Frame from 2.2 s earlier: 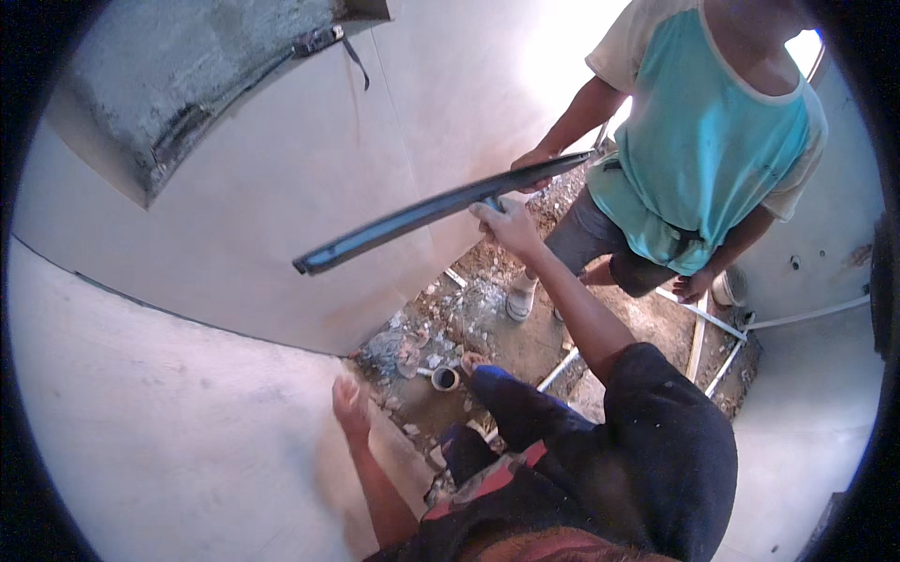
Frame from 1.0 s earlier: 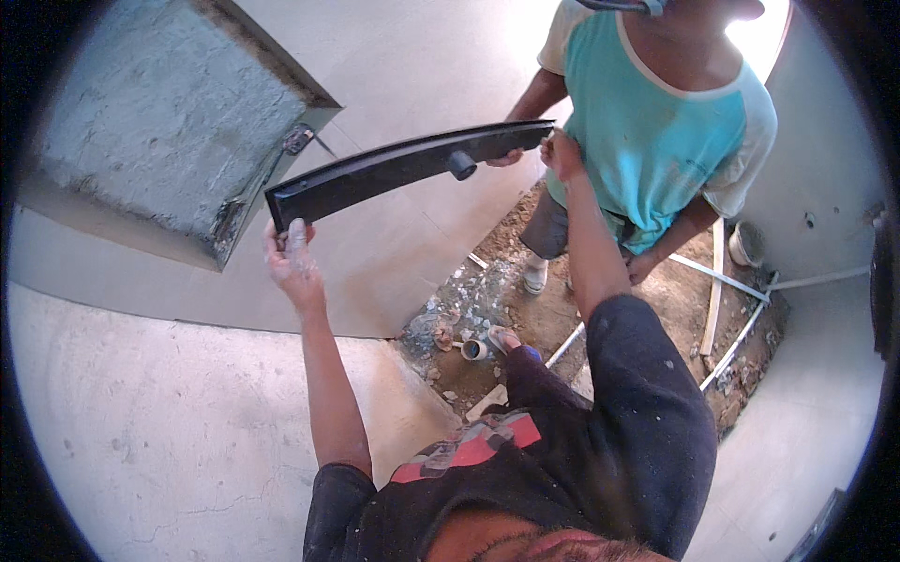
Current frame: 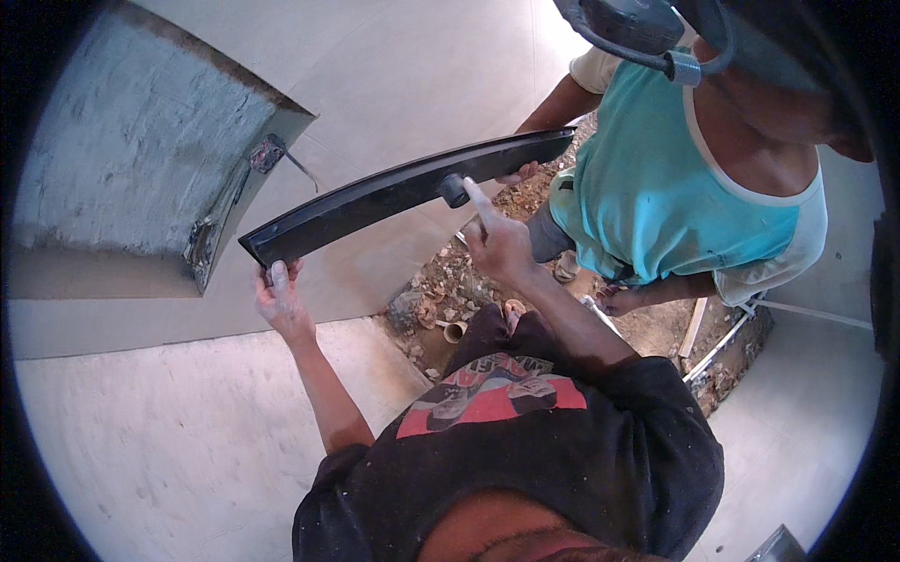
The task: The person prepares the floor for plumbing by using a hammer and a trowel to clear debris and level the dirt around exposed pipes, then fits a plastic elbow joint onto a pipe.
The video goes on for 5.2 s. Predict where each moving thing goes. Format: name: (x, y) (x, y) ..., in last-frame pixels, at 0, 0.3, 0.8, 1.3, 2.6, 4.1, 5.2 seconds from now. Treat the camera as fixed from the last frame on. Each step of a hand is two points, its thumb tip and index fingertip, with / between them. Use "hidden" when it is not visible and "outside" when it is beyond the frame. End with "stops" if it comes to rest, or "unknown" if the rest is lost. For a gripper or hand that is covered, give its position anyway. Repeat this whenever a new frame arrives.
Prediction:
long black linear drain channel: (408, 187) (413, 183) (438, 183) (493, 218) stops
left hand: (277, 263)/(270, 252) (281, 260)/(277, 249) (302, 271)/(310, 256) (440, 326)/(441, 315) (589, 297)/(588, 288) (747, 383)/(746, 378) (689, 495)/(691, 491)
right hand: (478, 224)/(480, 182) (480, 214)/(483, 171) (520, 290)/(527, 266) (550, 368)/(556, 362) (579, 425)/(583, 420) (550, 372)/(551, 366) (592, 492)/(584, 491)

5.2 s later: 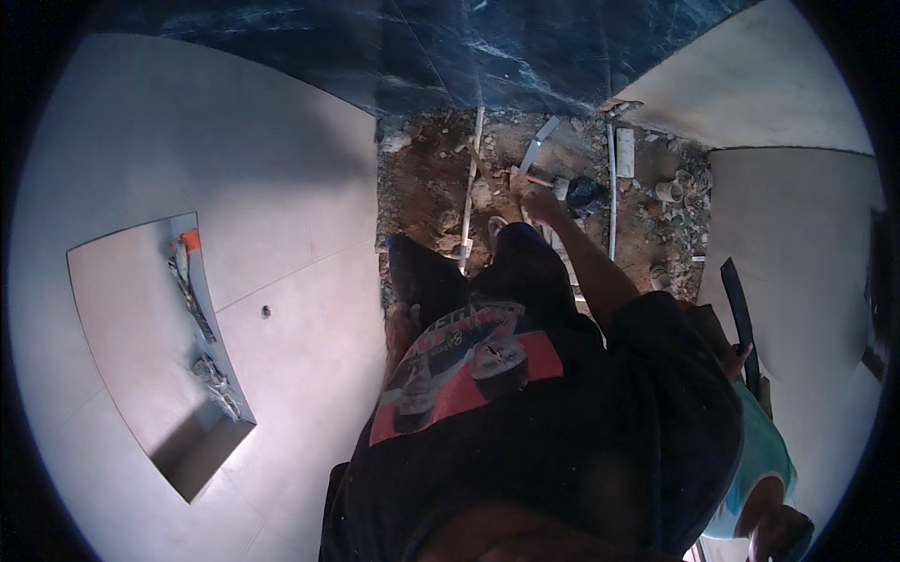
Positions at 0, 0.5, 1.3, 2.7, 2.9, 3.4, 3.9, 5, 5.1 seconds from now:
wooden-handled steel hammer: hidden (468, 162) hidden (476, 134) (469, 128) (460, 122) (450, 131) (460, 135) (465, 132)
thin metal chisel: hidden hidden hidden (449, 111) (449, 111) (451, 117) (448, 122) (455, 128) (455, 128)
left hand: (416, 308)/(413, 310) (388, 285)/(400, 280) (449, 115)/(450, 110) (450, 118)/(449, 118) (449, 118)/(449, 118) (453, 121)/(453, 119) (451, 126)/(454, 123) (452, 130)/(454, 127) (451, 133)/(453, 128)
right hand: (524, 202)/(524, 192) (539, 225)/(544, 218) (479, 150)/(488, 146) (473, 145)/(479, 149) (467, 137)/(476, 141) (462, 129)/(472, 129) (458, 144)/(466, 139) (463, 147)/(470, 146) (468, 144)/(475, 145)

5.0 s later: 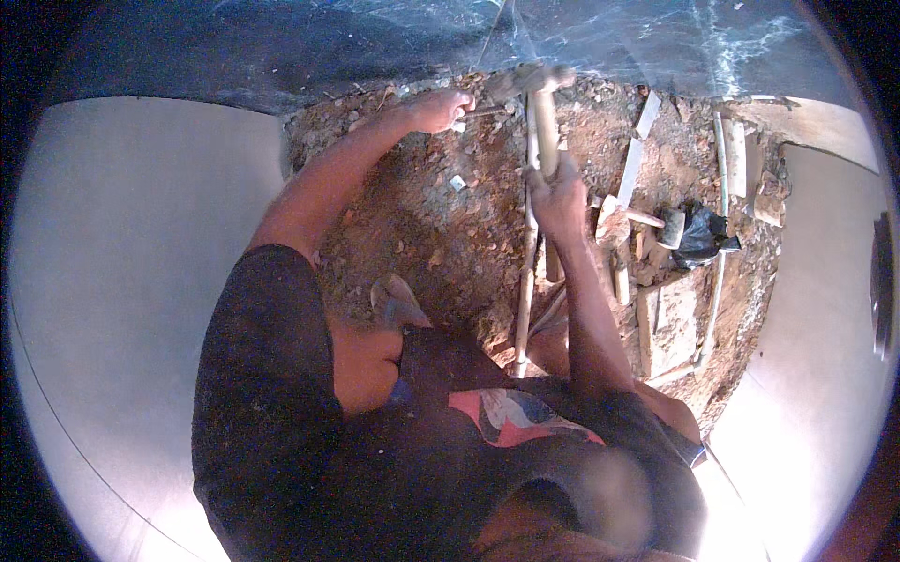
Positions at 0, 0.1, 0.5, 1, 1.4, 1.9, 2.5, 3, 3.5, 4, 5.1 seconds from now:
wooden-handled steel hammer: (547, 140) (569, 130) (557, 154) (578, 164) (584, 188) stops
thin metal chisel: (478, 114) (478, 115) (484, 113) (488, 114) (474, 115) (464, 118) (467, 130) (487, 144) (595, 136) (582, 153) (569, 160)
reddish rubble chunk: hidden hidden hidden hidden hidden hidden (417, 133) (436, 136) (508, 151) (477, 138) (477, 138)
left hand: (468, 119)/(469, 113) (467, 126)/(469, 114) (470, 123)/(471, 108) (465, 120)/(462, 110) (407, 123)/(394, 116) (416, 138)/(407, 142) (423, 120)/(416, 123) (451, 135)/(445, 136) (463, 143)/(451, 116) (393, 115)/(391, 99) (407, 124)/(394, 97)
right hand: (533, 168)/(547, 164) (548, 158)/(563, 160) (546, 176)/(562, 174) (555, 176)/(564, 174) (574, 154)/(597, 141) (469, 116)/(482, 108) (475, 133)/(490, 134) (516, 149)/(524, 142) (620, 156)/(630, 171) (609, 173)/(617, 183) (601, 184)/(607, 193)

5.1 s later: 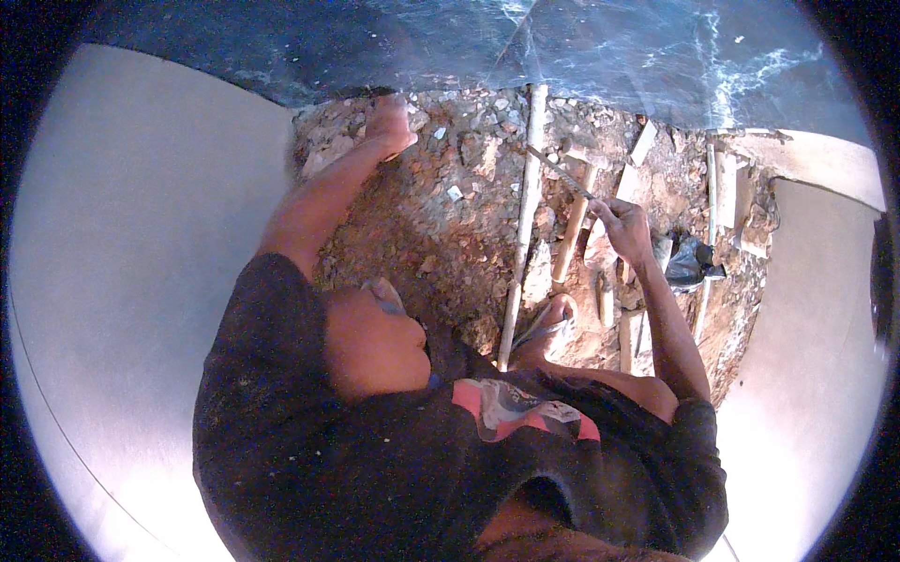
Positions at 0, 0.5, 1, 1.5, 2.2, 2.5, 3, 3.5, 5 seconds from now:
thin metal chisel: (567, 178) (579, 182) (638, 135) (453, 127) (442, 144) (435, 137) (455, 137) (437, 186) (433, 168)
reddish rubble chunk: (480, 153) (480, 152) (584, 119) (613, 120) stops
left hand: (411, 131)/(402, 103) (491, 177)/(498, 131) (578, 134)/(578, 82) (386, 141)/(379, 132) (380, 142)/(384, 126) (396, 146)/(400, 121) (386, 198)/(392, 181) (396, 202)/(398, 189) (383, 194)/(376, 178)
right hand: (595, 204)/(601, 214) (602, 206)/(606, 215) (660, 182)/(654, 192) (479, 137)/(490, 138) (465, 148)/(474, 147) (451, 149)/(460, 145) (479, 153)/(488, 152) (463, 184)/(475, 181) (449, 173)/(453, 168)

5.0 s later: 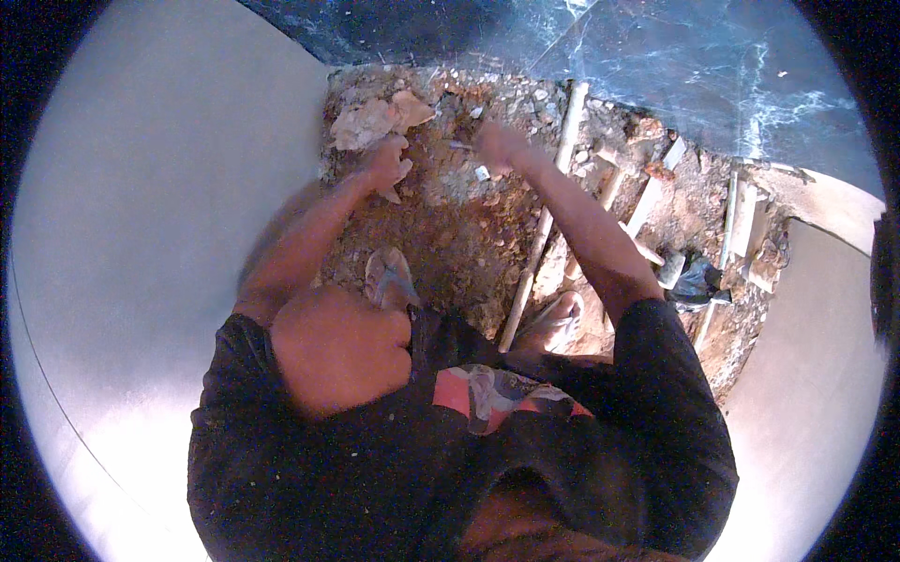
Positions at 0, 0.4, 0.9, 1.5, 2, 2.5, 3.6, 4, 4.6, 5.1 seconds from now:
thin metal chisel: (465, 145) (475, 137) (448, 168) (446, 152) (438, 148) (452, 148) hidden hidden (435, 153) (428, 163)
left hand: (409, 164)/(404, 147) (408, 166)/(405, 145) (417, 175)/(422, 141) (401, 182)/(397, 168) (349, 209)/(343, 202) (354, 144)/(343, 140) (431, 182)/(428, 173) (436, 166)/(435, 158) (399, 132)/(388, 107) (383, 145)/(361, 107)
right hand: (480, 153)/(484, 149) (504, 139)/(497, 129) (466, 176)/(470, 169) (461, 166)/(459, 161) (459, 155)/(462, 151) (467, 160)/(468, 155) (432, 195)/(438, 185) (427, 162)/(433, 156) (455, 160)/(459, 157) (448, 175)/(451, 170)

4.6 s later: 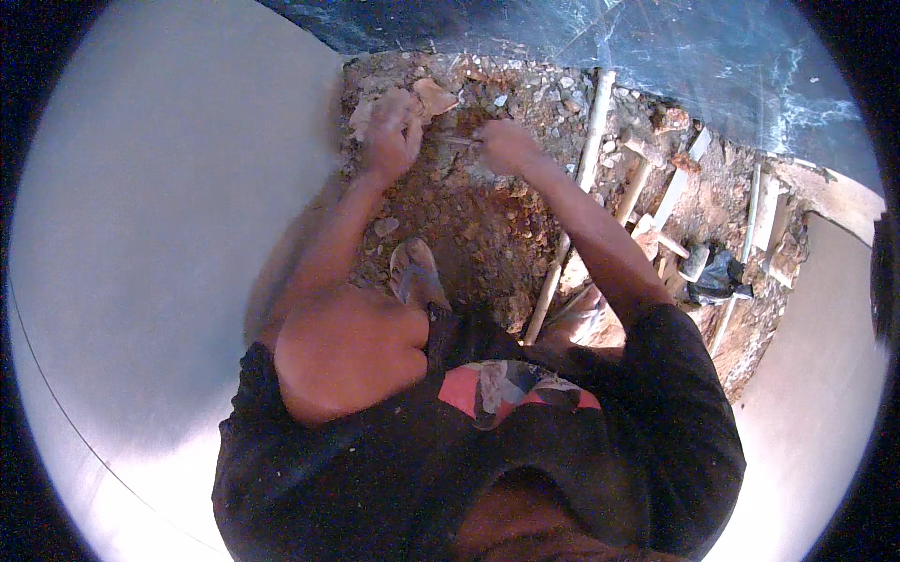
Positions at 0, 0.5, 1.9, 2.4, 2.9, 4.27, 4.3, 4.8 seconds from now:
thin metal chisel: (461, 140) (453, 151) (465, 152) (468, 145) (452, 166) (698, 233) (693, 235) (692, 229)
left hand: (423, 119)/(412, 94) (405, 131)/(381, 93) (466, 162)/(464, 149) (462, 155)/(460, 140) (439, 173)/(438, 155) (392, 162)/(373, 140) (394, 164)/(373, 139) (369, 316)/(333, 305)
right hand: (482, 148)/(486, 145) (474, 163)/(477, 158) (470, 160)/(480, 160) (474, 151)/(481, 146) (467, 174)/(482, 170) (671, 258)/(681, 252) (662, 264)/(672, 258) (660, 289)/(661, 276)

